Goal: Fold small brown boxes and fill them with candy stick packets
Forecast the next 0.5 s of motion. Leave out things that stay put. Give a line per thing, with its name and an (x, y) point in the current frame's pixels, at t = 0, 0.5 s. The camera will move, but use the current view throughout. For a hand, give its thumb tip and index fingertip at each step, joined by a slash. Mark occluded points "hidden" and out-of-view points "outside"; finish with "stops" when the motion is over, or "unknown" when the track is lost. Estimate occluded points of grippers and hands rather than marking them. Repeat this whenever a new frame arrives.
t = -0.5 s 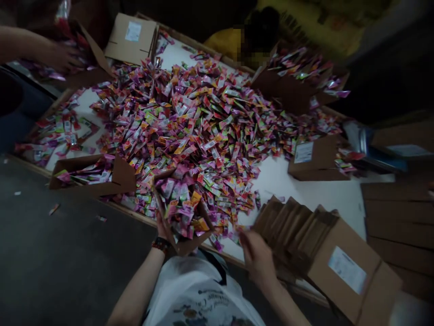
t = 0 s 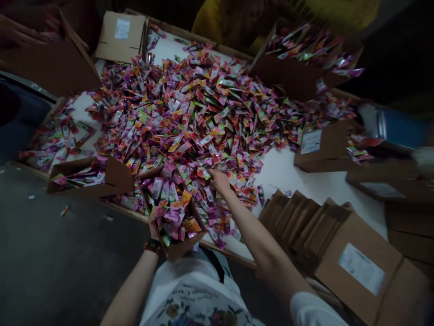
right hand: (214, 178)/(209, 167) (202, 197)/(203, 182)

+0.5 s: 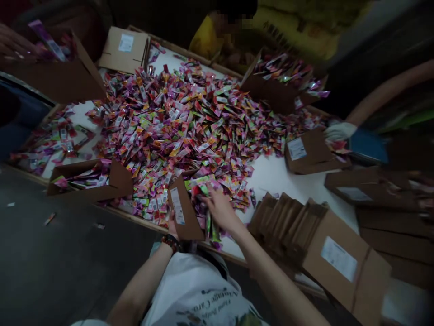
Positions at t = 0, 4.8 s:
small brown cardboard box with white label: (190, 210) (286, 151)
left hand: (175, 210)/(184, 208) (286, 153)/(283, 151)
right hand: (204, 196)/(204, 183) (372, 178)/(372, 175)

